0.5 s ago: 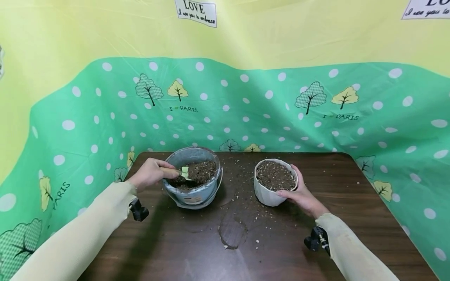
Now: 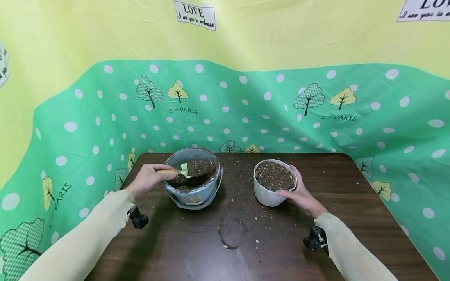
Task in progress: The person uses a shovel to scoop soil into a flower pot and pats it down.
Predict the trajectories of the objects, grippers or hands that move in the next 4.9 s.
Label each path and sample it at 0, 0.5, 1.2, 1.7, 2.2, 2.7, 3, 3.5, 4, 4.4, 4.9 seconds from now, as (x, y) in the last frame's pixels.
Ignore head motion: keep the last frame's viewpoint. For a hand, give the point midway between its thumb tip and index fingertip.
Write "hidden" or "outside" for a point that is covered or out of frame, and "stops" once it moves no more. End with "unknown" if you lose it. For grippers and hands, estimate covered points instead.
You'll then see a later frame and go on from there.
small green shovel with wooden handle: (184, 170) (188, 162) (235, 163) (261, 172) (265, 175) (263, 173) (258, 167) (254, 165) (254, 164) (252, 167) (248, 170)
left hand: (181, 171) (186, 163) (233, 164) (262, 173) (268, 177) (264, 174) (260, 170) (256, 168) (255, 169) (253, 170) (250, 174)

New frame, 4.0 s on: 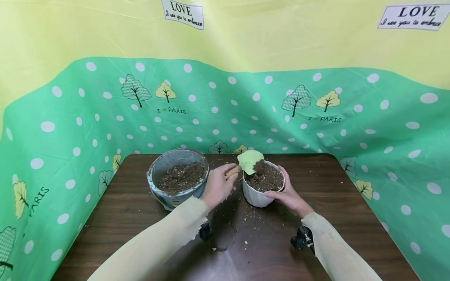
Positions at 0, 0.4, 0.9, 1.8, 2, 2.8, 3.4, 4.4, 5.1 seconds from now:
small green shovel with wooden handle: (243, 165) (241, 167) (237, 170) (192, 158) (179, 157) (233, 179) (251, 183) (245, 177) (238, 183)
left hand: (244, 170) (242, 171) (239, 174) (191, 160) (179, 158) (235, 182) (254, 183) (249, 179) (241, 186)

